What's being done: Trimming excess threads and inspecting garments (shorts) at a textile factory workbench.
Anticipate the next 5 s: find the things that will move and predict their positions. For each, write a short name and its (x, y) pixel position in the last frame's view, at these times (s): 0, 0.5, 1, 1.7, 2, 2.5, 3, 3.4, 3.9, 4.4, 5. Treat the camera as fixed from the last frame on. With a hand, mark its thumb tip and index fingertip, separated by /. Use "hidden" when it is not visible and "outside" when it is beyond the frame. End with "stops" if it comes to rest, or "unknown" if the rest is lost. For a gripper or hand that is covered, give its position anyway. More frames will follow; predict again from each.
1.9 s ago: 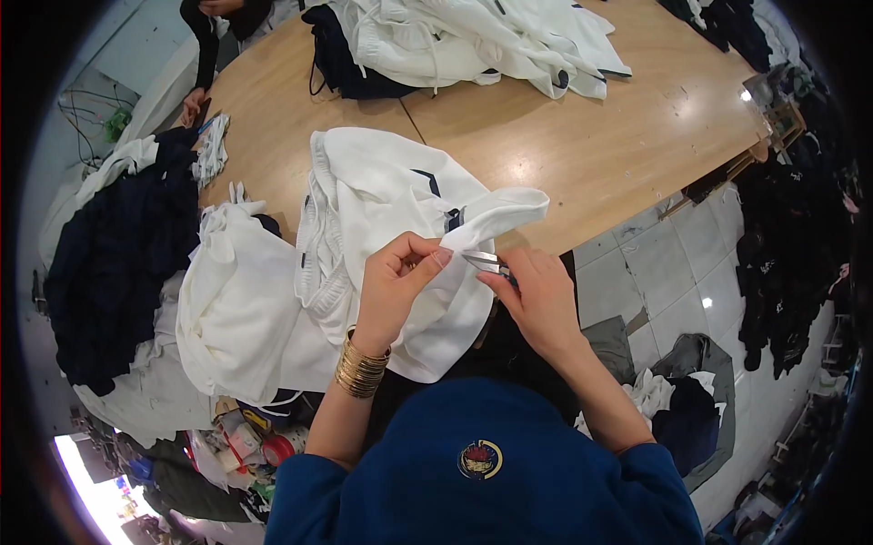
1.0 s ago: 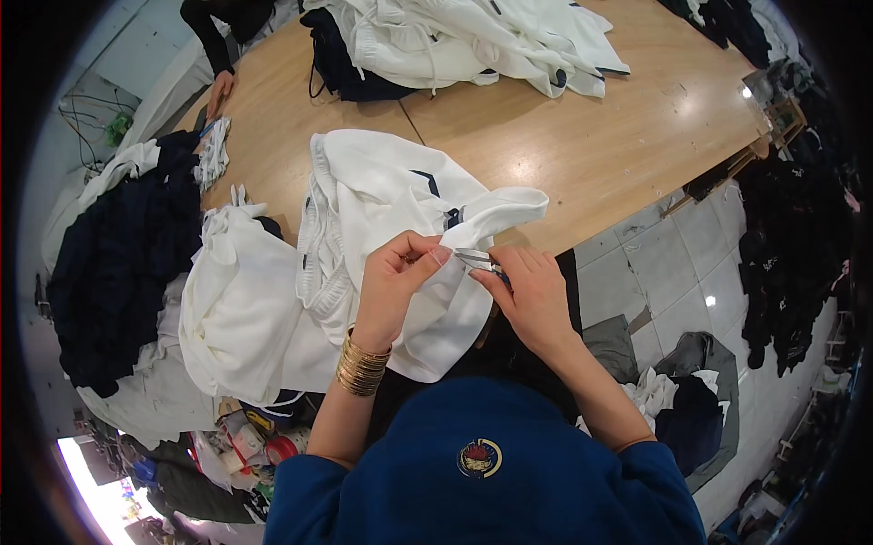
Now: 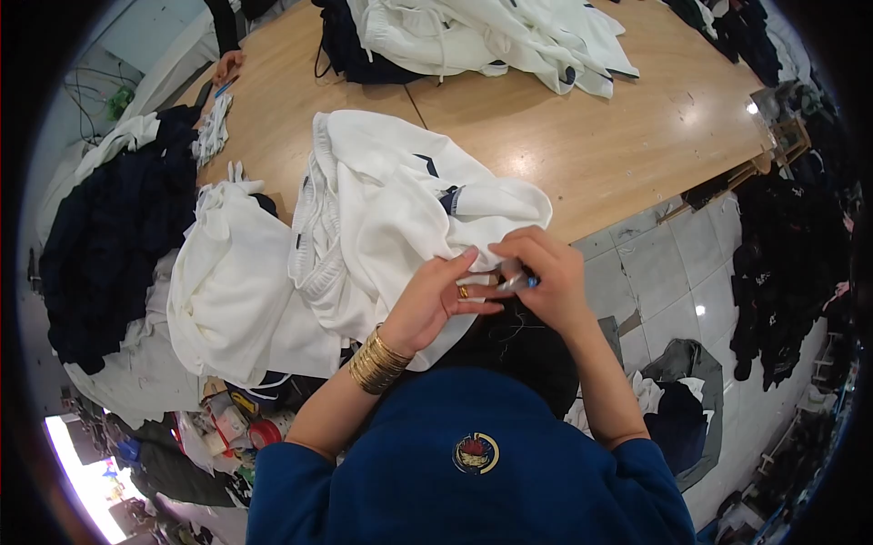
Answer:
blue-handled thread snips: (518, 279) (512, 284) (479, 296) (489, 289) (499, 298) (487, 270) (482, 266) (488, 267) (585, 224) (490, 270) (489, 280)
left hand: (474, 253)/(498, 260) (424, 259)/(439, 243) (425, 264)/(446, 259) (429, 267)/(449, 266) (428, 264)/(445, 252) (430, 267)/(444, 253) (432, 268)/(445, 253) (433, 269)/(447, 256) (438, 273)/(443, 252) (440, 273)/(435, 243) (444, 277)/(437, 246)
right hand: (513, 265)/(505, 243) (490, 281)/(489, 263) (473, 281)/(450, 253) (467, 269)/(465, 261) (465, 306)/(470, 276) (472, 284)/(492, 256) (468, 278)/(488, 257) (470, 276)/(488, 255) (558, 218)/(557, 219) (479, 281)/(493, 248) (475, 291)/(489, 260)

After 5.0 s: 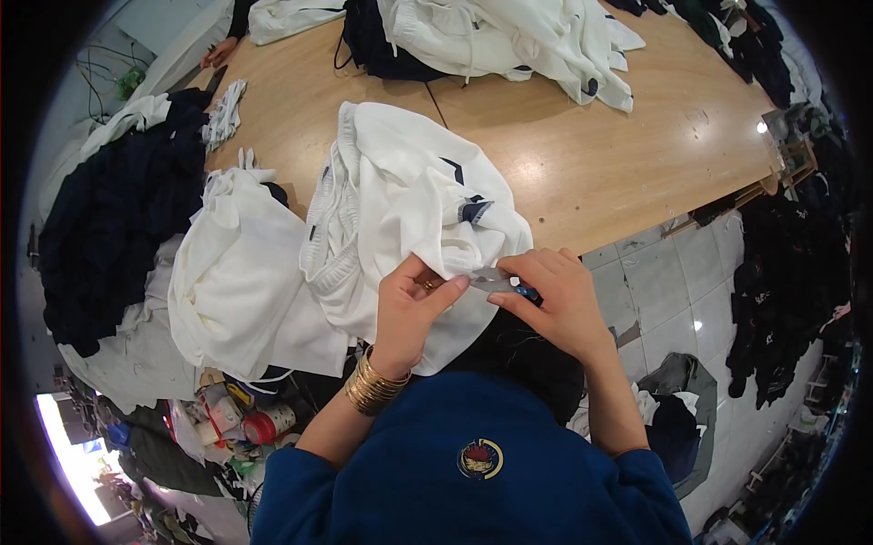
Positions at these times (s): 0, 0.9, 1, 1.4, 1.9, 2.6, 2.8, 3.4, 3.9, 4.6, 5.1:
white shorts with navy side stripes: (406, 226) (408, 226) (408, 227) (410, 225) (412, 226) (413, 231) (415, 231) (424, 231) (406, 230) (469, 227) (474, 222)
blue-handled thread snips: (510, 286) (527, 267) (540, 267) (509, 281) (508, 277) (567, 273) (586, 245) (594, 222) (578, 211) (668, 235) (639, 253)
left hand: (465, 281)/(459, 249) (474, 284)/(465, 256) (472, 281)/(465, 254) (473, 278)/(464, 248) (476, 281)/(463, 249) (439, 305)/(449, 313) (410, 280)/(417, 276) (372, 209)/(386, 201) (371, 239)/(382, 232) (364, 222)/(366, 207) (398, 195)/(379, 168)
right hand: (495, 296)/(510, 267) (490, 275)/(499, 267) (501, 276)/(508, 269) (493, 293)/(513, 270) (492, 283)/(512, 270) (542, 266)/(545, 259) (555, 240)/(560, 235) (548, 236)/(555, 226) (562, 208)/(566, 196) (647, 229)/(653, 219) (625, 243)/(628, 249)

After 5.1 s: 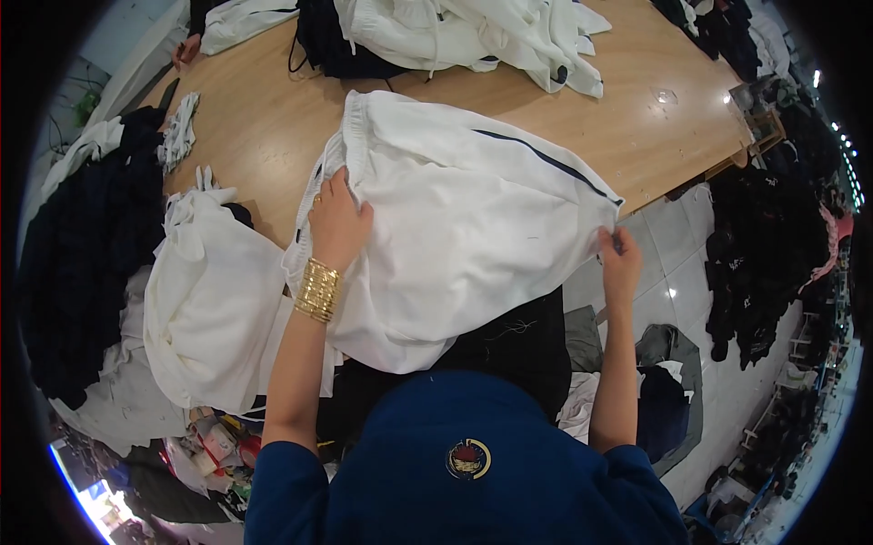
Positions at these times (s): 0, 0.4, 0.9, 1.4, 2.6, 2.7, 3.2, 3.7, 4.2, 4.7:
white shorts with navy side stripes: (447, 222) (438, 148) (434, 199) (430, 203) (436, 201) (435, 197) (429, 204) (423, 207) (437, 247) (416, 121)
blue-handled thread snips: (617, 238) (720, 167) (648, 215) (589, 200) (453, 209) (453, 210) (540, 204) (543, 203) (665, 207) (744, 190)
left hand: (365, 201)/(343, 174) (205, 72)/(228, 49) (306, 271)/(307, 247) (331, 228)/(327, 207) (421, 196)/(416, 195) (422, 196)/(417, 194) (314, 210)/(309, 207) (323, 206)/(329, 210) (299, 244)/(324, 226) (174, 201)/(187, 166)
right hand: (602, 229)/(606, 235) (739, 132)/(729, 138) (633, 216)/(635, 217) (577, 194)/(576, 178) (449, 216)/(467, 210) (448, 216)/(467, 210) (520, 205)/(538, 200) (536, 210)/(542, 186) (633, 185)/(634, 182) (717, 171)/(719, 162)

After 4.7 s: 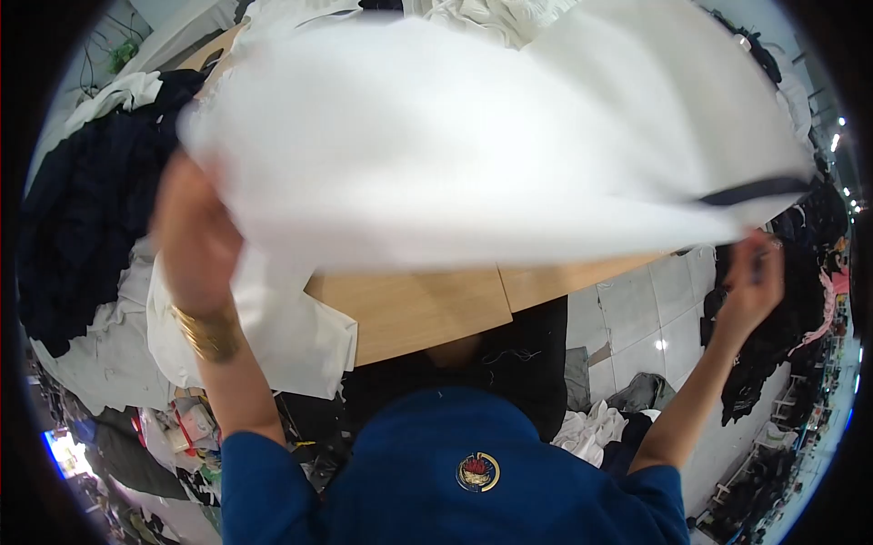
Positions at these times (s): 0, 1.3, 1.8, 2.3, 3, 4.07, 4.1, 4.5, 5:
white shorts with navy side stripes: (491, 150) (443, 249) (438, 252) (474, 271) stops
blue-handled thread snips: (758, 262) (673, 252) (486, 147) (668, 255) (471, 221) (455, 218) (456, 218) (457, 218) (541, 232)
left hand: (224, 170)/(243, 136) (354, 319)/(354, 303) (344, 275)/(352, 267) (346, 330)/(351, 324) (425, 218)/(422, 205) (427, 201)/(427, 203) (428, 201)/(428, 203) (417, 192)/(422, 194) (346, 244)/(335, 242)
right hand: (738, 242)/(741, 233) (654, 251)/(656, 252) (474, 145)/(488, 128) (656, 257)/(655, 261) (459, 223)/(464, 211) (447, 225)/(465, 222) (447, 225)/(465, 222) (452, 223)/(468, 221) (525, 231)/(543, 225)

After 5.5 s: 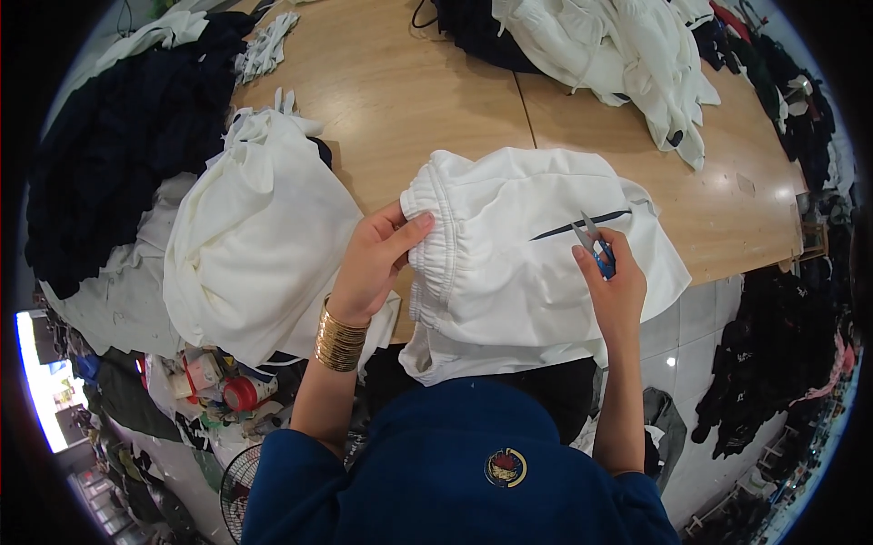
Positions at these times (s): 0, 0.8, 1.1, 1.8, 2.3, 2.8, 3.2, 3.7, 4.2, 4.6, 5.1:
white shorts with navy side stripes: (525, 262) (551, 273) (558, 269) (563, 261) (568, 267) (568, 269) (577, 269) (548, 264) (633, 102) (539, 196) (554, 201)
blue-handled thread snips: (596, 248) (615, 277) (668, 296) (564, 294) (567, 314) (554, 314) (574, 314) (642, 181) hidden (701, 323) (671, 295)
left hand: (425, 216)/(438, 202) (490, 224)/(496, 193) (506, 250)/(497, 201) (510, 304)/(515, 280) (509, 300)/(503, 295) (509, 310)/(504, 307) (462, 327)/(459, 322) (502, 196)/(516, 208) unknown
right hand: (577, 248)/(596, 239) (583, 272)/(580, 268) (640, 283)/(632, 284) (535, 298)/(533, 295) (550, 324)/(572, 309) (544, 322)/(567, 309) (566, 313)/(589, 299) (622, 180)/(630, 177) unknown

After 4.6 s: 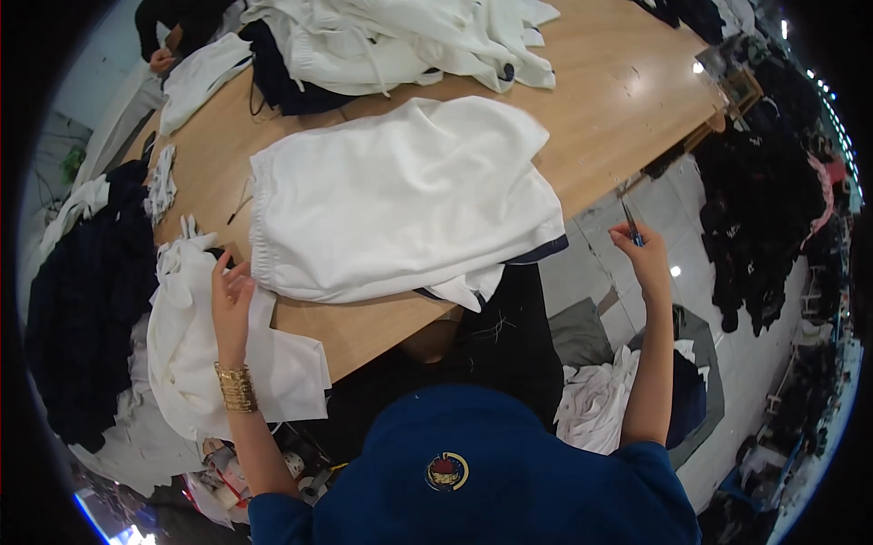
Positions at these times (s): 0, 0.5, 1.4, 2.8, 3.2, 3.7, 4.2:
white shorts with navy side stripes: (406, 202) (422, 199) (390, 211) (407, 199) (434, 218) (475, 199) (406, 169)
blue-handled thread snips: (633, 229) (586, 220) (536, 243) (458, 245) (512, 174) (683, 139) (751, 82)
left hand: (252, 276)/(239, 250) (384, 262)/(390, 241) (408, 260)/(405, 237) (400, 280)/(395, 257) (348, 206)/(351, 178) (367, 195)/(377, 174) (184, 90)/(221, 100)
right hand: (615, 233)/(616, 233) (565, 223)/(566, 220) (509, 241)/(508, 229) (432, 253)/(436, 219) (452, 237)/(443, 156) (590, 166)/(583, 61) (726, 113)/(711, 82)

